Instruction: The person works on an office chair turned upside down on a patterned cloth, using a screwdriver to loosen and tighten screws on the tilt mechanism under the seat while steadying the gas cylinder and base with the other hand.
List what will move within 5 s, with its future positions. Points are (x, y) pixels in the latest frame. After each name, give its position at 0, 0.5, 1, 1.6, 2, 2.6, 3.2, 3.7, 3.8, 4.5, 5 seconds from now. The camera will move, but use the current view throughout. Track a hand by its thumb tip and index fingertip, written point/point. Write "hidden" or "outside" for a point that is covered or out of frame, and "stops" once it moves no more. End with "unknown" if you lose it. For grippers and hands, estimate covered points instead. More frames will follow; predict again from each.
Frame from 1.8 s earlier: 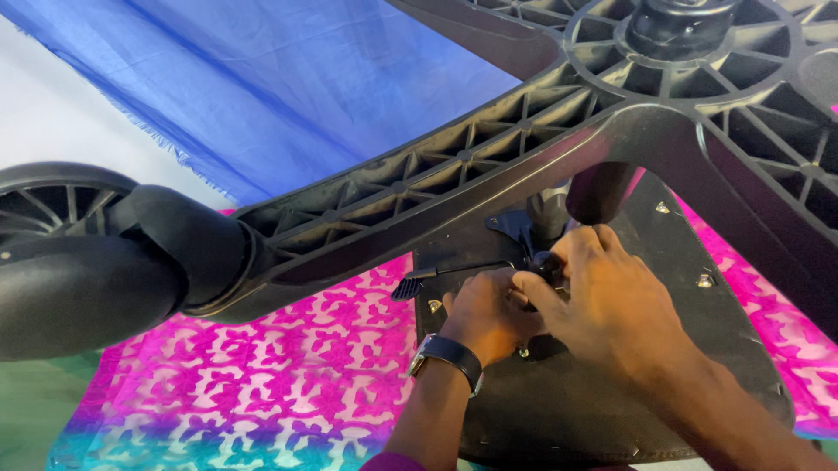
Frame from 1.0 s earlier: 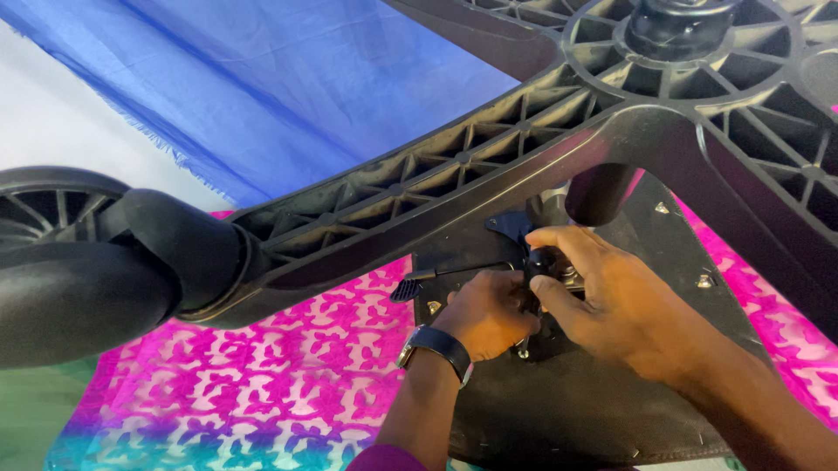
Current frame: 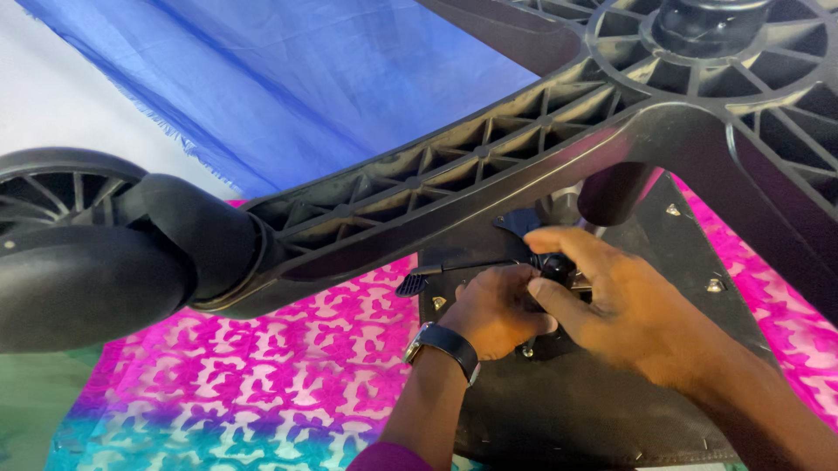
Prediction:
left hand: (553, 327)/(545, 295) (563, 332)/(536, 304) (568, 333)/(550, 305) (550, 328)/(552, 286) (566, 329)/(539, 302) (552, 321)/(545, 286) (556, 327)/(535, 295) (553, 319)/(552, 290) (551, 321)/(555, 289) (563, 333)/(534, 314) (540, 323)/(540, 292)
right hand: (534, 290)/(533, 242) (534, 283)/(553, 252) (529, 290)/(564, 273) (547, 298)/(545, 246) (532, 294)/(583, 287) (545, 290)/(545, 237) (522, 285)/(578, 267) (563, 293)/(541, 249) (574, 292)/(548, 257) (532, 280)/(600, 283) (562, 283)/(544, 236)

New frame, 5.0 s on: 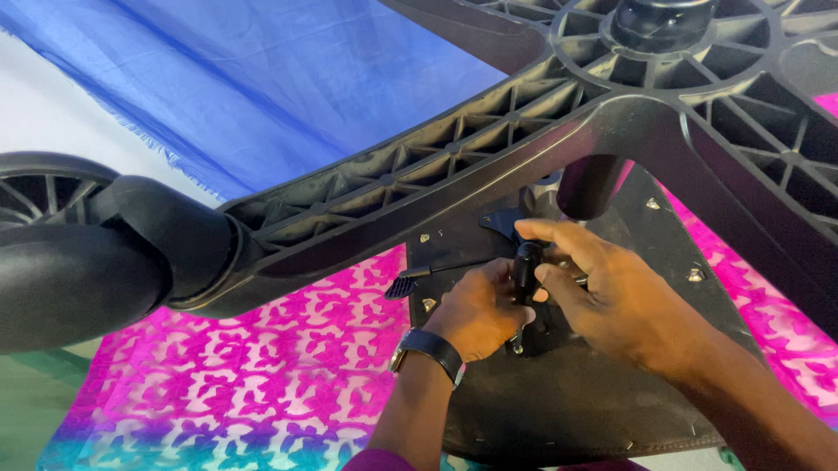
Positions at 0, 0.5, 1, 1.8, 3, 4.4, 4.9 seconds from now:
black-handled screwdriver: (526, 266) (541, 262) (554, 273) (537, 284) (519, 273) (543, 265) (536, 261)
left hand: (528, 317)/(527, 286) (539, 312)/(534, 281) (555, 323)/(538, 302) (534, 334)/(529, 311) (521, 324)/(519, 295) (543, 318)/(546, 279) (535, 315)/(535, 298)
right hand: (547, 275)/(528, 230) (521, 274)/(541, 240) (521, 276)/(581, 277) (533, 303)/(513, 259) (535, 299)/(514, 244) (536, 276)/(522, 240) (516, 270)/(528, 234)

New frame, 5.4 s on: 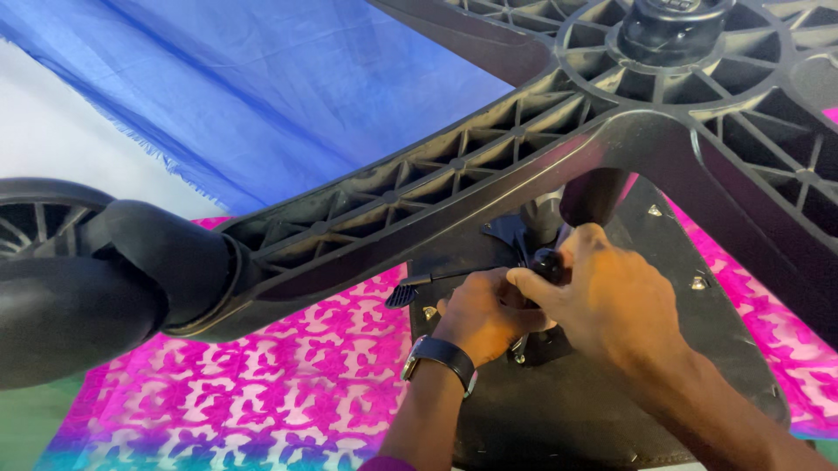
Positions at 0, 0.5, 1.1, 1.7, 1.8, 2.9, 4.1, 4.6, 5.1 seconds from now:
left hand: (545, 322)/(530, 307) (537, 323)/(530, 307) (550, 322)/(541, 310) (551, 321)/(542, 304) (552, 321)/(543, 308) (554, 315)/(529, 303) (559, 313)/(527, 284) (543, 315)/(530, 274) (551, 322)/(521, 290)
right hand: (512, 275)/(575, 264) (540, 299)/(537, 248) (525, 281)/(538, 239) (510, 278)/(574, 263) (514, 287)/(579, 283) (497, 281)/(549, 266) (510, 282)/(557, 274) (539, 291)/(534, 238) (510, 293)/(538, 262)

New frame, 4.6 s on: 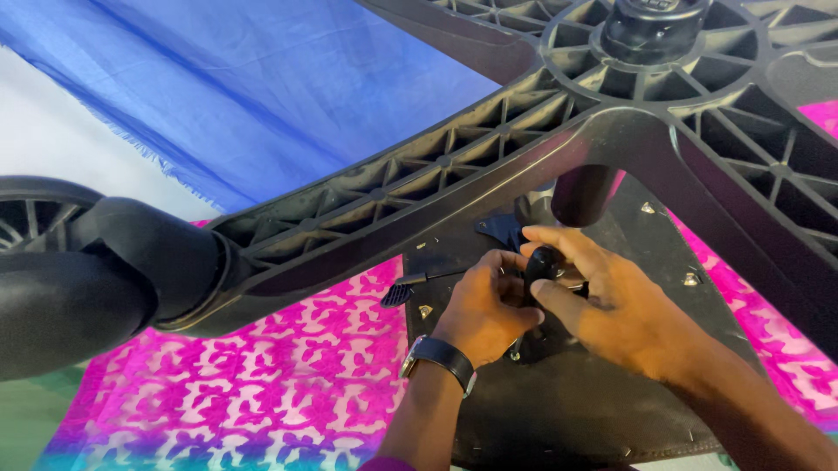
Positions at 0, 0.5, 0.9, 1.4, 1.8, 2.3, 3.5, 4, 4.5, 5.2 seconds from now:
left hand: (542, 315)/(528, 273) (549, 321)/(519, 290) (536, 316)/(530, 289) (546, 327)/(524, 290) (543, 327)/(532, 283) (560, 332)/(539, 286) (556, 318)/(536, 293) (543, 314)/(536, 285) (546, 326)/(534, 297) (554, 320)/(537, 277)
right hand: (537, 291)/(532, 238) (508, 293)/(536, 261) (524, 286)/(529, 229) (516, 283)/(534, 246) (515, 278)/(530, 237) (508, 280)/(546, 261) (518, 289)/(558, 269) (518, 271)/(539, 222) (524, 282)/(538, 242) (504, 280)/(552, 249)

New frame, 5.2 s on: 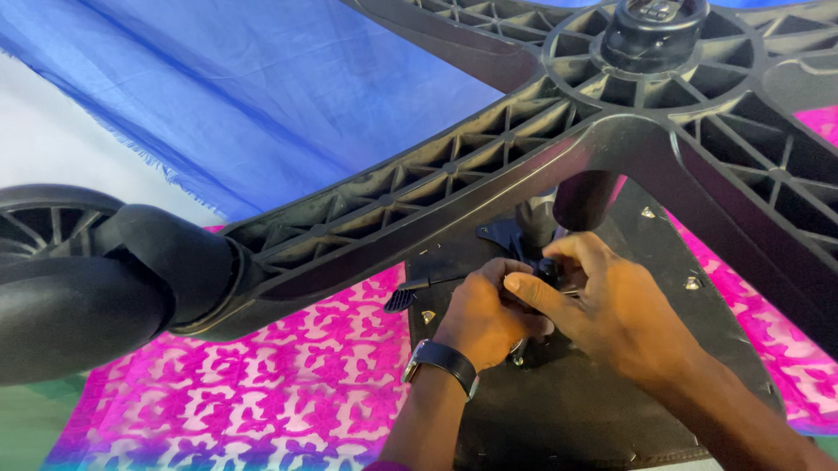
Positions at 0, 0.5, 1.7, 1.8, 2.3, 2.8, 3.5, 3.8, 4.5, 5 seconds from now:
left hand: (555, 322)/(538, 279) (546, 325)/(513, 257) (547, 320)/(531, 281) (548, 322)/(532, 291) (552, 326)/(522, 278) (552, 328)/(536, 291) (546, 328)/(532, 304) (535, 323)/(539, 289) (515, 353)/(511, 342) (525, 355)/(502, 356)
right hand: (506, 281)/(553, 251) (525, 282)/(530, 238) (532, 277)/(538, 231) (523, 284)/(536, 235) (506, 295)/(554, 257) (542, 281)/(541, 252) (516, 287)/(546, 260) (532, 294)/(528, 240) (532, 273)/(567, 249) (527, 282)/(559, 251)

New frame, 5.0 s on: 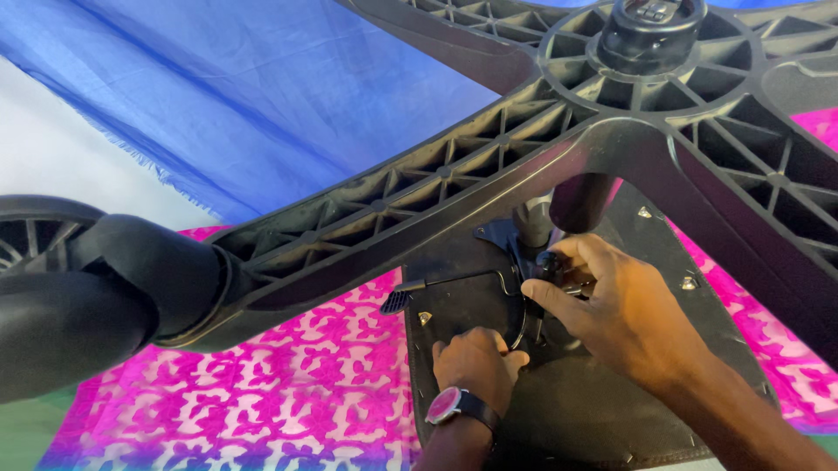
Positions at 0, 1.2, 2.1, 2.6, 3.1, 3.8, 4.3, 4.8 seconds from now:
left hand: (524, 357)/(501, 358) (514, 358)/(521, 363) (516, 344)/(514, 351) (525, 357)/(509, 357) (515, 346)/(516, 361) (520, 354)/(517, 363) (517, 354)/(506, 359) (516, 362)/(514, 365)
right hand: (525, 285)/(557, 252) (526, 284)/(559, 253) (534, 289)/(563, 263) (528, 286)/(558, 256) (528, 288)/(558, 258) (529, 293)/(559, 258) (528, 296)/(557, 257) (524, 302)/(554, 264)

